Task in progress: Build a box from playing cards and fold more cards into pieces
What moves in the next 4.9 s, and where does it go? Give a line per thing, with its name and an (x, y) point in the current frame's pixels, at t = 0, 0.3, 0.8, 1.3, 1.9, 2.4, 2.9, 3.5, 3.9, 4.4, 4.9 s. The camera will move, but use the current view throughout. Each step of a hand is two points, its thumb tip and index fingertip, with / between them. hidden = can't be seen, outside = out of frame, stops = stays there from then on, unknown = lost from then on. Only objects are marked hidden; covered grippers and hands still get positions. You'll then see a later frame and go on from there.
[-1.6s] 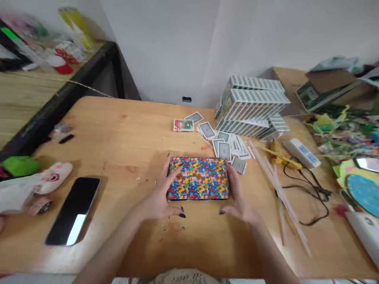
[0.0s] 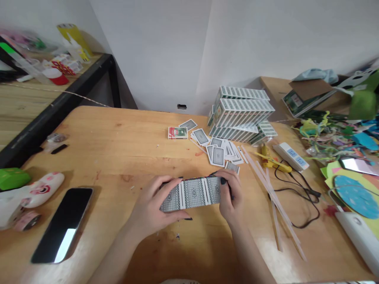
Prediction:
colorful playing-card box: (192, 193) (194, 193) (185, 179) (181, 182) (183, 181) (183, 181) (183, 183) (183, 180) (175, 173) (180, 175) (189, 176)
left hand: (185, 211)/(183, 181) (189, 202)/(186, 179) (158, 158)/(169, 159) (141, 165)/(161, 168) (153, 185)/(154, 175) (150, 183)/(153, 176) (152, 181)/(156, 175) (148, 161)/(157, 160) (150, 157)/(153, 152) (156, 166)/(150, 149) (186, 200)/(180, 167)
right hand: (224, 184)/(216, 177) (219, 176)/(209, 174) (218, 165)/(209, 160) (211, 168)/(206, 161) (219, 171)/(207, 164) (220, 172)/(208, 164) (214, 169)/(211, 160) (217, 158)/(207, 171) (238, 167)/(217, 168) (209, 171)/(206, 161) (205, 170)/(204, 160)

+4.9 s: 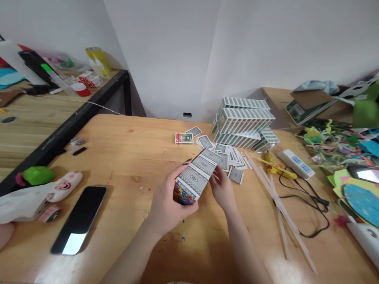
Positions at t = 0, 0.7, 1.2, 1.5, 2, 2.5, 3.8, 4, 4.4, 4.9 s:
colorful playing-card box: (195, 177) (178, 186) (174, 190) (172, 188) (173, 191) (175, 188) (177, 192) stops
left hand: (192, 198)/(188, 166) (196, 214)/(200, 190) (200, 186)/(187, 196) (197, 181)/(182, 193) (193, 180)/(181, 191) (199, 180)/(186, 191) (201, 180)/(187, 194) (201, 181)/(188, 193) (201, 179)/(188, 194) (202, 184)/(189, 195)
right hand: (210, 172)/(209, 163) (202, 206)/(198, 210) (202, 204)/(203, 203) (200, 201)/(200, 200) (200, 204)/(205, 207) (204, 199)/(209, 204) (207, 203)/(208, 210) stops

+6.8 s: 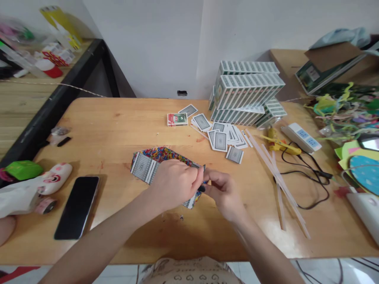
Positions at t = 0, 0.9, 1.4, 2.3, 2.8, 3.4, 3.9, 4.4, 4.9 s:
colorful playing-card box: (168, 177) (171, 173) (163, 179) (164, 176) (162, 175) (179, 176) (178, 179) (178, 180) (182, 181)
left hand: (202, 170)/(189, 183) (206, 206)/(202, 178) (193, 210)/(195, 169) (196, 213)/(194, 172) (190, 199)/(188, 168) (185, 189)/(198, 158) (184, 183)/(201, 163) (190, 183)/(207, 168) (179, 181)/(189, 159)
right hand: (202, 188)/(202, 192) (202, 185)/(201, 188) (202, 187)/(199, 184) (200, 191)/(198, 188) (201, 191)/(198, 175) (201, 194)/(204, 179) (204, 194)/(205, 179) (206, 193)/(206, 178) (214, 184)/(214, 171)

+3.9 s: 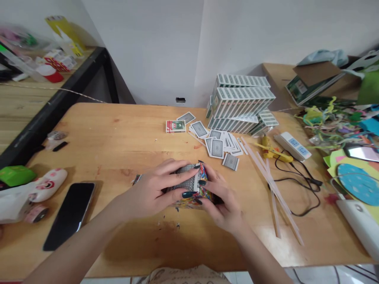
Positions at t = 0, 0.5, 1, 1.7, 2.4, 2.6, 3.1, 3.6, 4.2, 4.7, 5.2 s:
colorful playing-card box: (176, 186) (176, 187) (180, 189) (178, 190) (180, 189) (179, 189) (183, 189) (177, 190) (170, 193) (171, 194) (173, 194)
left hand: (182, 191)/(198, 171) (188, 191)/(204, 176) (177, 189)/(187, 167) (179, 190)/(190, 169) (165, 177)/(167, 174) (167, 175)/(168, 173) (169, 181)/(172, 171) (180, 182)/(187, 162) (176, 186)/(186, 184) (176, 188)/(187, 186) (178, 191)/(185, 187)
right hand: (201, 201)/(202, 187) (203, 200)/(203, 186) (211, 191)/(211, 178) (209, 193)/(209, 180) (212, 183)/(214, 173) (213, 185)/(214, 175) (215, 186)/(218, 175) (209, 184)/(210, 172) (206, 192)/(205, 181) (206, 193)/(205, 181) (210, 193)/(209, 180)

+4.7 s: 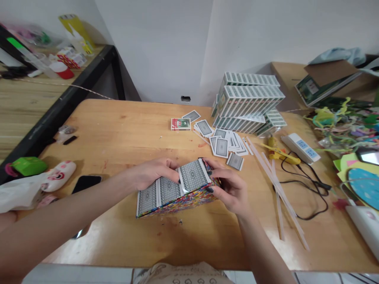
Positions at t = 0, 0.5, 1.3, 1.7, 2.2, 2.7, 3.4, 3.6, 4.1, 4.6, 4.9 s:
colorful playing-card box: (175, 189) (178, 189) (174, 194) (175, 195) (183, 180) (178, 182) (201, 155) (198, 157) (199, 158) (186, 163) (184, 163)
left hand: (181, 183)/(191, 182) (183, 186)/(189, 183) (185, 188)/(195, 172) (184, 193)/(197, 175) (197, 201)/(197, 159) (200, 199)/(201, 161) (188, 182)/(181, 161) (183, 192)/(185, 179) (190, 191)/(187, 171) (162, 183)/(167, 174) (163, 173)/(160, 158)
right hand: (211, 190)/(210, 178) (215, 190)/(214, 178) (211, 195)/(210, 182) (213, 198)/(212, 184) (204, 201)/(210, 167) (204, 201)/(201, 189) (198, 185)/(193, 168) (194, 186)/(185, 183) (226, 171)/(228, 158) (208, 192)/(216, 175) (212, 172)/(221, 157)

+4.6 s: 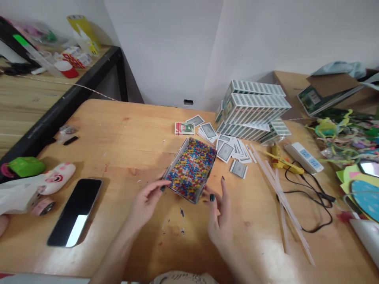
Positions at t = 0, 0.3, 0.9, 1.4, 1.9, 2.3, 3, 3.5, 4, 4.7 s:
colorful playing-card box: (191, 170) (188, 169) (191, 189) (191, 191) (191, 193) (189, 196) (190, 195) (190, 196) (193, 199) (192, 200)
left hand: (166, 190)/(171, 181) (166, 178)/(164, 163) (166, 179)/(172, 161) (168, 180)/(169, 159) (169, 183)/(172, 156) (168, 184)/(170, 155) (169, 181)/(172, 155) (169, 179)/(175, 158) (173, 183)/(170, 154) (173, 175)/(182, 162)
right hand: (213, 201)/(222, 183) (218, 180)/(228, 165) (202, 167)/(194, 159) (198, 167)/(196, 169) (172, 170)/(178, 171) (169, 172)/(173, 173) (169, 171)/(174, 173) (177, 174)/(173, 172) (176, 173)/(182, 176) (175, 174)/(176, 177)

